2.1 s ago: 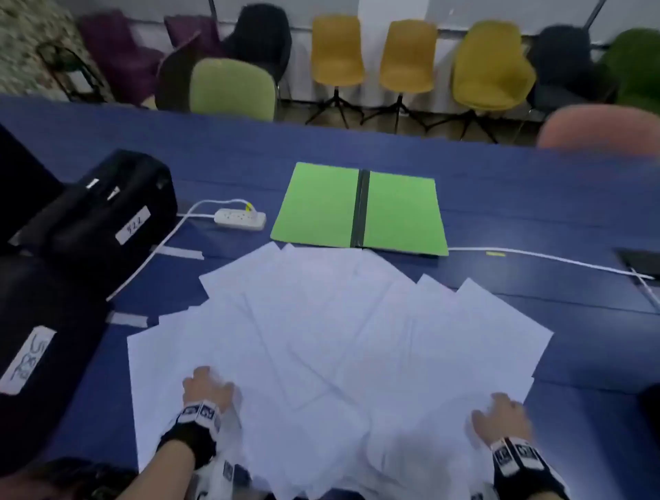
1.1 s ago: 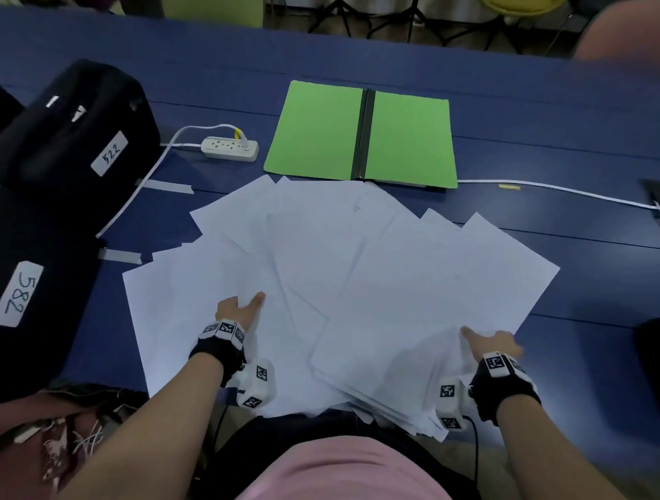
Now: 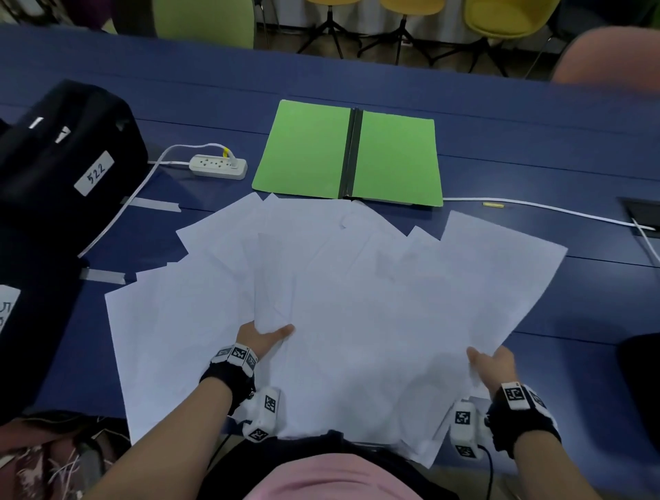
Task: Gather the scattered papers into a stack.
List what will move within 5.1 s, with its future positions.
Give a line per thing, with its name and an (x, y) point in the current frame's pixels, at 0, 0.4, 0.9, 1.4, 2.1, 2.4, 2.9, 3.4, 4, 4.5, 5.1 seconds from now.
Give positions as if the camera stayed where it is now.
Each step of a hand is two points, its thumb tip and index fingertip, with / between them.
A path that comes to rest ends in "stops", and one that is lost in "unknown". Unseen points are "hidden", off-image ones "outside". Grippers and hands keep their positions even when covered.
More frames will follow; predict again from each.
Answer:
white paper sheets: (335, 318) (329, 317) (333, 316) (340, 313) (320, 319) (320, 316) (318, 315) (314, 315) (314, 316) (316, 316) (340, 302)
left hand: (294, 327)/(274, 330) (294, 329)/(273, 329) (285, 330)/(273, 331) (238, 324)/(238, 326) (265, 308)/(257, 327) (273, 304)/(263, 320) (270, 317)/(269, 314) (277, 331)/(268, 327) stops
right hand: (472, 351)/(478, 348) (478, 332)/(481, 325) (448, 348)/(464, 350) (478, 334)/(482, 341) (409, 330)/(432, 324) (388, 327)/(382, 319) (393, 334)/(390, 324) (451, 359)/(496, 371) (416, 336)/(447, 330) (427, 344)/(435, 339) (519, 272)/(523, 259)

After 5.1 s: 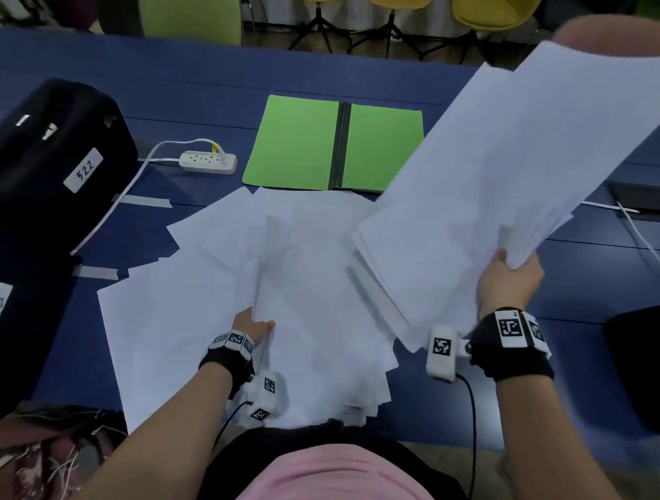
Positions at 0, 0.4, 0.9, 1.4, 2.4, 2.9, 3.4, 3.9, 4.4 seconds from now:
white paper sheets: (330, 289) (306, 309) (306, 310) (298, 308) (300, 308) (310, 295) (323, 290) (327, 300) (326, 301)
left hand: (271, 323)/(263, 319) (284, 292)/(254, 306) (317, 309)/(293, 307) (225, 312)/(222, 311) (229, 317)/(220, 311) (206, 264)/(202, 256) (282, 251)/(267, 235) (267, 305)/(235, 288) (237, 304)/(200, 313)
right hand: (502, 251)/(506, 239) (397, 312)/(410, 313) (383, 317)/(403, 320) (380, 327)/(407, 332) (370, 335)/(390, 337) (400, 332)/(421, 343) (401, 325)/(418, 343) (392, 339)/(431, 345) (396, 340)/(423, 343)

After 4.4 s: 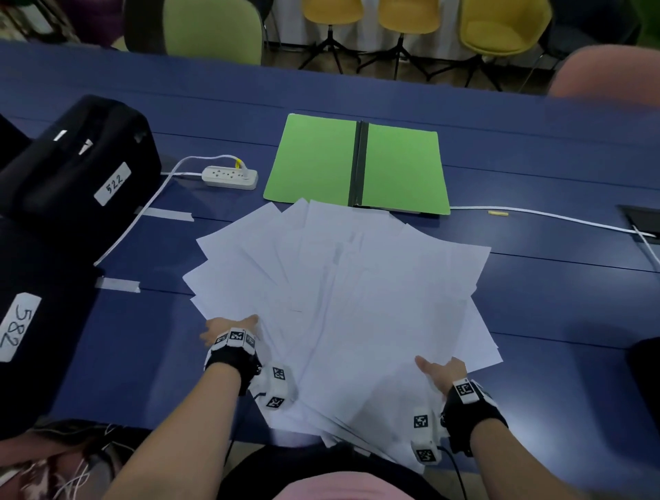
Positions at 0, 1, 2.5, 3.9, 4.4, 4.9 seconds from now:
white paper sheets: (349, 320) (356, 319) (348, 272) (361, 314) (355, 316) (362, 321)
left hand: (260, 321)/(222, 329) (261, 310)/(251, 313) (287, 241)/(284, 221) (311, 325)/(291, 323) (308, 328)/(283, 326) (291, 326)/(266, 327)
right hand: (420, 361)/(445, 364) (419, 360)/(449, 367) (417, 358)/(444, 367) (418, 350)/(419, 352) (432, 354)/(454, 355) (451, 342)/(458, 357)

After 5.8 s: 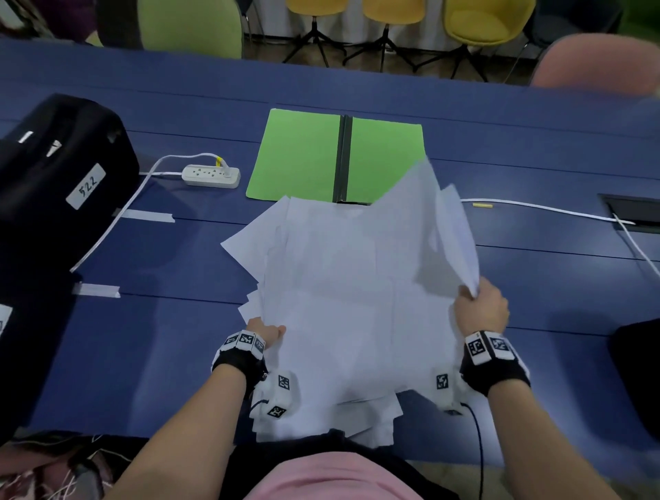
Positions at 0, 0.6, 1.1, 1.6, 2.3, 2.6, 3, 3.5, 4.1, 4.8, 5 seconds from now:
white paper sheets: (351, 304) (354, 295) (334, 313) (338, 313) (335, 308) (338, 313) (339, 311) (337, 307) (336, 312) (333, 320) (333, 320)
left hand: (280, 330)/(266, 330) (286, 304)/(258, 323) (294, 322)/(259, 327) (288, 332)/(267, 332) (259, 329)/(248, 328) (265, 328)/(260, 322) (283, 309)/(270, 314) (281, 318)/(275, 301) (286, 316)/(278, 309) (269, 329)/(247, 317) (261, 314)/(244, 318)
right hand: (467, 294)/(467, 294) (415, 278)/(421, 273) (373, 326)/(383, 311) (407, 331)/(412, 325) (407, 324)/(426, 324) (416, 342)/(413, 337) (395, 324)/(400, 324) (420, 327)/(419, 311) (412, 331)/(411, 330) (449, 328)/(459, 336) (434, 336)/(441, 337)

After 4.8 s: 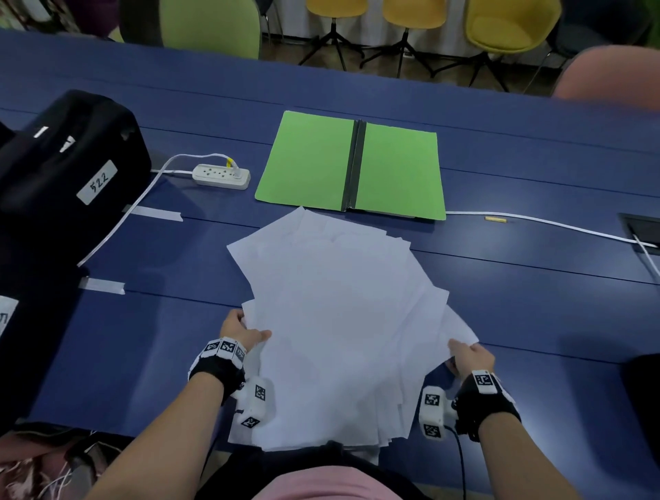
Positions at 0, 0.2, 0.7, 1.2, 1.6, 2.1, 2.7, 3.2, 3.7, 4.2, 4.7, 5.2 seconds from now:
white paper sheets: (335, 330) (335, 330) (337, 331) (333, 320) (335, 327) (338, 327) (341, 325) (336, 323) (345, 310) (349, 322) (344, 327) (340, 329)
left hand: (270, 335)/(249, 321) (262, 320)/(245, 322) (264, 339)/(255, 335) (253, 347)/(256, 343) (274, 332)/(257, 333) (255, 315)/(254, 317) (267, 287)/(258, 289) (294, 294)/(284, 303) (294, 308)/(285, 303) (273, 305)/(262, 304) (292, 318)/(282, 308) (291, 322)/(282, 317)
right hand: (454, 346)/(464, 355) (438, 353)/(445, 355) (440, 360)/(438, 350) (429, 360)/(425, 354) (404, 360)/(403, 358) (412, 335)/(437, 341) (396, 336)/(413, 338) (380, 340)/(394, 327) (398, 313)/(402, 306) (406, 325)/(417, 312) (398, 347)/(400, 330) (398, 327)/(407, 325)

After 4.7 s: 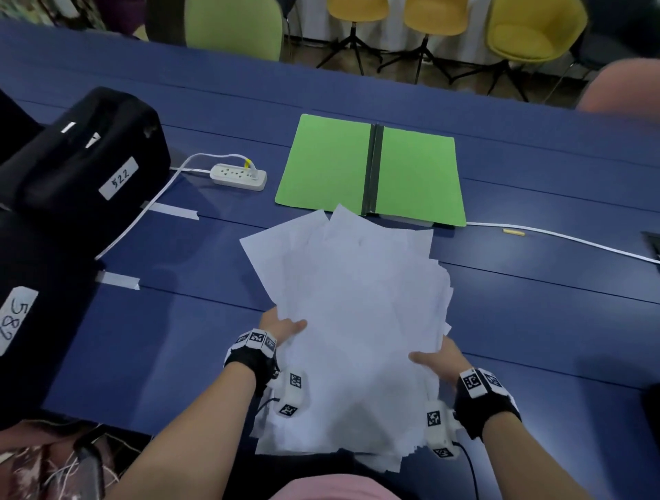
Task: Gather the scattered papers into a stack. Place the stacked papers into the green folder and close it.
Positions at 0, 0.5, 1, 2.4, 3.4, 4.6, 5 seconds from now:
white paper sheets: (356, 335) (352, 337) (352, 340) (409, 177) (391, 221) (386, 241) (398, 180)
left hand: (304, 323)/(294, 312) (302, 327)/(293, 321) (312, 338)/(279, 328) (341, 260)/(328, 240) (331, 264)/(323, 243) (330, 255)/(322, 229) (343, 234)/(330, 208)
right hand: (409, 359)/(412, 341) (411, 338)/(420, 336) (390, 359)/(400, 349) (443, 279)/(459, 266) (471, 290)/(475, 270) (433, 291)/(437, 269) (467, 233)/(481, 220)

